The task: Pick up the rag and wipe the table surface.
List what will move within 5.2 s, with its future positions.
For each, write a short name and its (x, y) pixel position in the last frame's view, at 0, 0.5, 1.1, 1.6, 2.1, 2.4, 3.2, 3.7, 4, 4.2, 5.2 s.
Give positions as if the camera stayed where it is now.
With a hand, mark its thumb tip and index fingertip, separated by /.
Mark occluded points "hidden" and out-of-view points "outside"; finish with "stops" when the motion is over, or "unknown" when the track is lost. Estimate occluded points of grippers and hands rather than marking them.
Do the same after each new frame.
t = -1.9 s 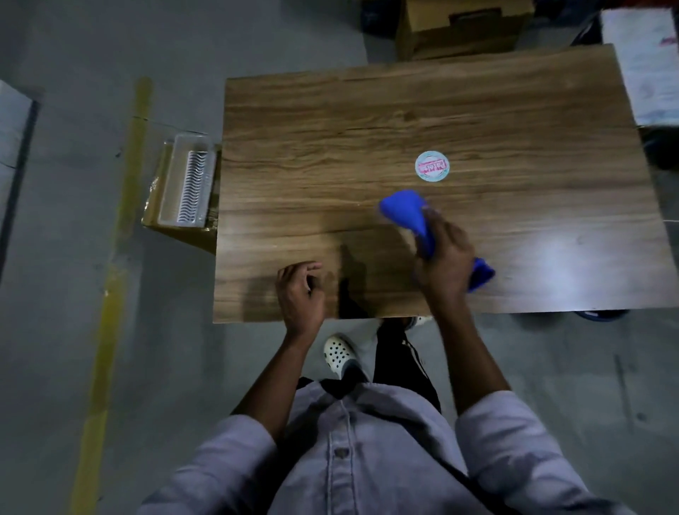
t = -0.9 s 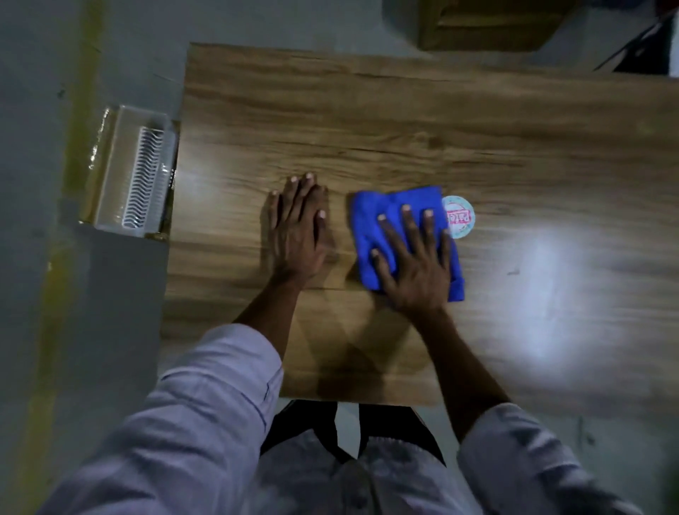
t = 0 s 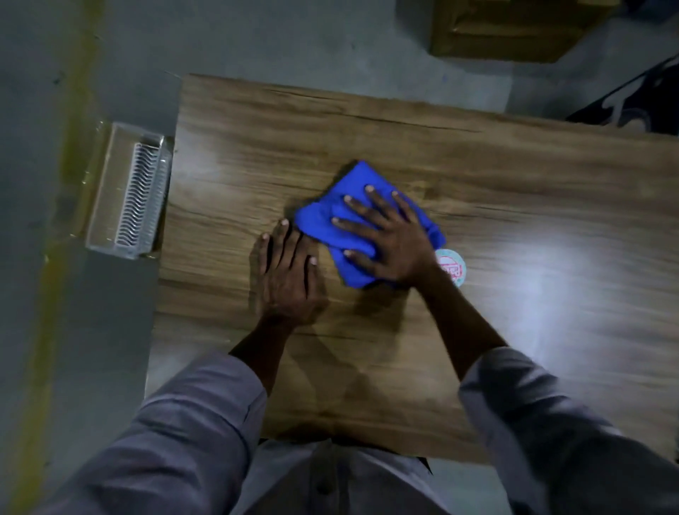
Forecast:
blue cloth rag: (369, 223) (408, 148) (454, 147) (459, 209) (421, 127) (370, 274) (466, 157) (443, 201) (353, 175) (421, 249) (370, 244)
left hand: (309, 260)/(304, 232) (310, 261)/(309, 226) (312, 260)/(308, 225) (311, 258)/(308, 226) (311, 261)/(309, 227) (313, 261)/(308, 226) (310, 261)/(307, 227) (311, 263)/(305, 223) (310, 262)/(304, 226) (313, 264)/(306, 224) (309, 266)/(302, 251)
right hand: (348, 250)/(339, 216) (385, 163)/(392, 127) (423, 141)/(454, 119) (426, 206)/(458, 182) (393, 138)/(400, 103) (369, 307)/(341, 287) (428, 151)/(463, 130) (407, 209)/(433, 179) (325, 191)/(339, 155) (389, 258)/(411, 225) (341, 257)/(359, 222)

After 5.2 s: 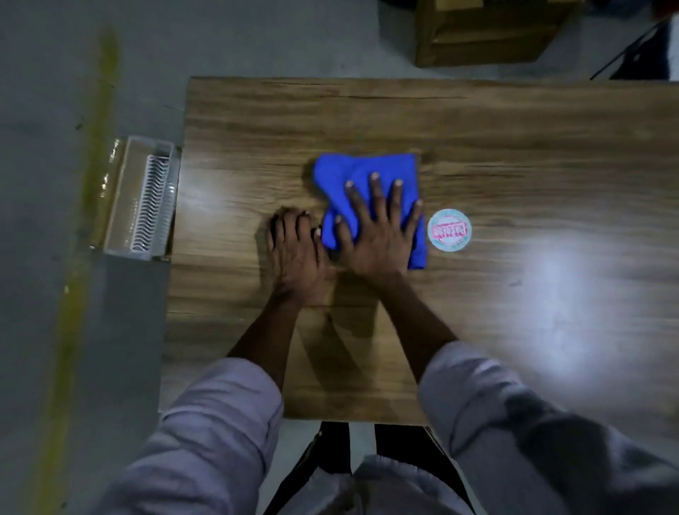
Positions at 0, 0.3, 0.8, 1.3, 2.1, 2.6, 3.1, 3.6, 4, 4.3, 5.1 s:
blue cloth rag: (371, 208) (435, 273) (392, 286) (376, 276) (397, 296) (397, 301) (397, 302) (427, 299) (415, 343) (367, 323) (419, 384)
left hand: (314, 235)/(307, 223) (323, 276)/(311, 240) (328, 300)/(313, 264) (324, 309)/(312, 274) (324, 330)/(305, 293) (326, 321)/(309, 303) (335, 337)/(308, 299) (325, 348)/(305, 314) (317, 356)/(303, 325) (319, 364)/(305, 331) (308, 389)/(303, 355)
right hand: (344, 223)/(358, 188) (401, 278)/(425, 247) (366, 308)/(375, 268) (346, 291)/(361, 254) (365, 303)/(385, 268) (367, 309)/(387, 274) (367, 310)/(388, 274) (390, 297)/(422, 272) (380, 339)/(411, 313) (350, 348)/(348, 309) (385, 373)/(419, 352)

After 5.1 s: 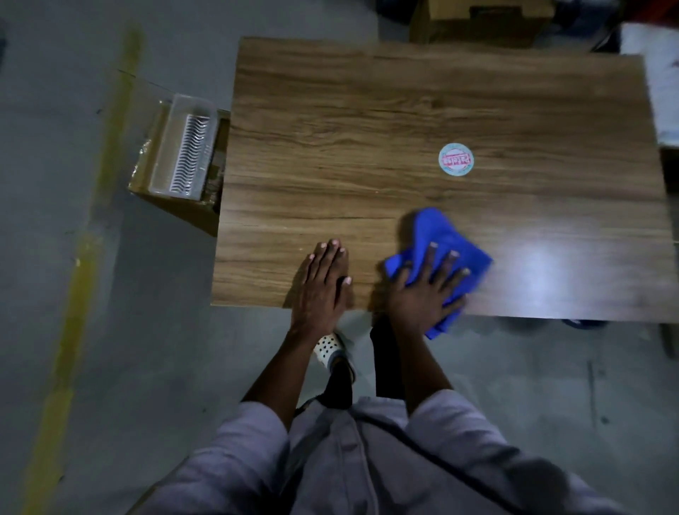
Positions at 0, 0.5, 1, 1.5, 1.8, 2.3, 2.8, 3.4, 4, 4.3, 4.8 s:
blue cloth rag: (437, 270) (445, 248) (436, 256) (419, 261) (409, 229) (421, 241) (428, 229) (400, 208) (411, 182) (379, 141) (419, 117)
left hand: (345, 276)/(341, 248) (316, 299)/(321, 261) (325, 263)/(322, 256) (320, 251)/(313, 230) (314, 254)/(310, 229) (314, 246)/(305, 231) (312, 233)/(302, 208) (315, 197)/(304, 177) (320, 175)/(307, 157) (323, 172)/(310, 139) (326, 125)/(313, 117)
right hand: (408, 264)/(437, 245) (410, 251)/(436, 228) (408, 265)/(430, 237) (399, 285)/(405, 251) (382, 241)/(397, 212) (390, 241)/(417, 222) (399, 238)/(421, 213) (373, 217)/(394, 191) (388, 195)/(401, 166) (353, 151)/(372, 126) (387, 115)/(414, 102)

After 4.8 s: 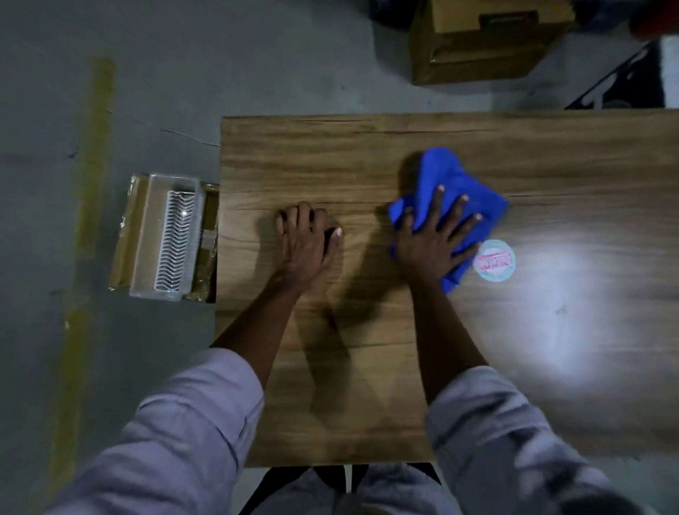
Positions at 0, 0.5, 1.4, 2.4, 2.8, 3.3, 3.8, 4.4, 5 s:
blue cloth rag: (448, 216) (442, 195) (375, 126) (350, 288) (368, 212) (336, 417) (368, 335) (376, 463) (310, 408)
left hand: (335, 231)/(317, 219) (338, 205)/(318, 175) (333, 197)/(308, 152) (324, 332)/(299, 292) (297, 342)/(275, 309) (278, 409)/(265, 377) (291, 466)/(284, 433) (261, 488)/(263, 447) (229, 500)/(228, 461)
right hand: (409, 214)/(440, 193) (408, 203)/(431, 173) (364, 144)/(359, 110) (385, 284)/(362, 257) (344, 249)/(343, 216) (366, 423)/(349, 387) (363, 364)/(354, 324) (416, 485)/(399, 446) (301, 441)/(287, 401)

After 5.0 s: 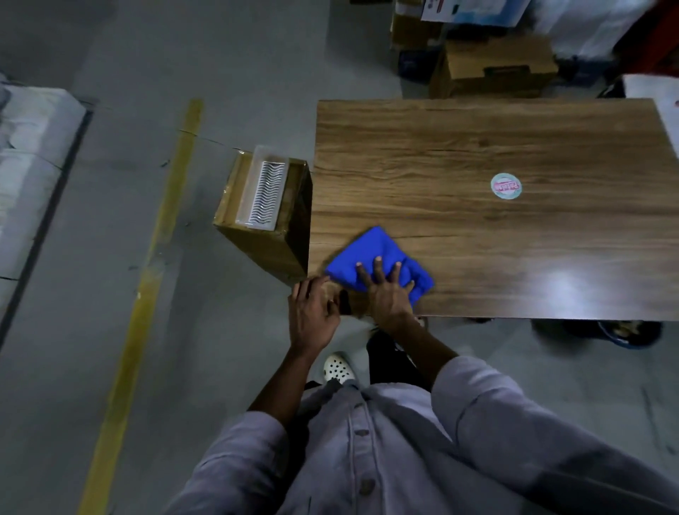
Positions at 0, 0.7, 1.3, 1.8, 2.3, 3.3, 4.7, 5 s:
blue cloth rag: (379, 268) (480, 274) (414, 251) (364, 256) (342, 272) (336, 284) (398, 252) (332, 283)
left hand: (328, 308)/(328, 283) (329, 299)/(331, 279) (312, 294)/(316, 279) (323, 296)/(321, 269) (336, 278)/(349, 246) (326, 299)/(330, 276) (304, 327)/(315, 310) (290, 311)/(300, 295)
right hand: (372, 292)/(362, 264) (454, 288)/(469, 263) (430, 249)/(427, 239) (355, 276)/(359, 247) (386, 279)/(375, 256) (431, 273)/(420, 261) (368, 260)/(382, 236) (311, 316)/(306, 291)

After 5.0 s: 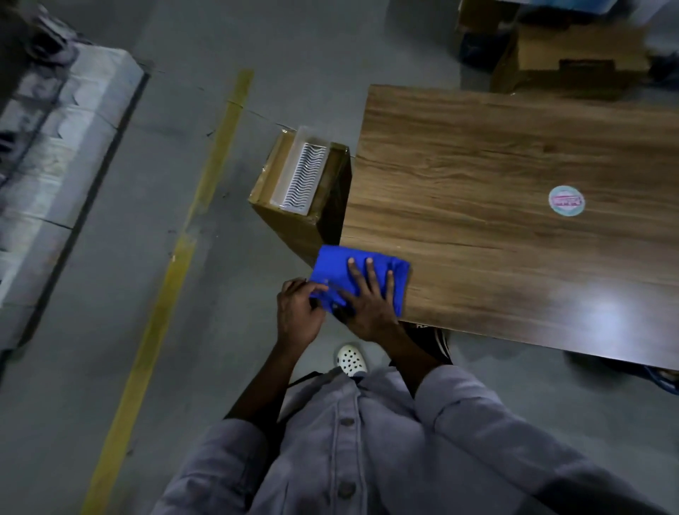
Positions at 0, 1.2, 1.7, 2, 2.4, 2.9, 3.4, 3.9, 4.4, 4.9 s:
blue cloth rag: (359, 281) (377, 164) (473, 282) (441, 275) (452, 257) (401, 226) (450, 153) (377, 138) (466, 101) (427, 92)
left hand: (312, 305)/(325, 289) (360, 261)/(354, 252) (365, 291)/(373, 277) (367, 298)/(373, 283) (364, 284)/(372, 272) (371, 229)/(365, 221) (364, 184)/(354, 173) (363, 177)/(344, 173) (366, 176)/(347, 163) (366, 175)/(347, 166)
right hand: (333, 311)/(331, 285) (354, 187)/(354, 164) (449, 302)/(452, 275) (408, 280)/(424, 259) (424, 276)/(435, 248) (380, 256)/(381, 223) (420, 165)/(435, 145) (364, 161)/(358, 140) (441, 112)/(455, 101) (402, 97)/(412, 87)

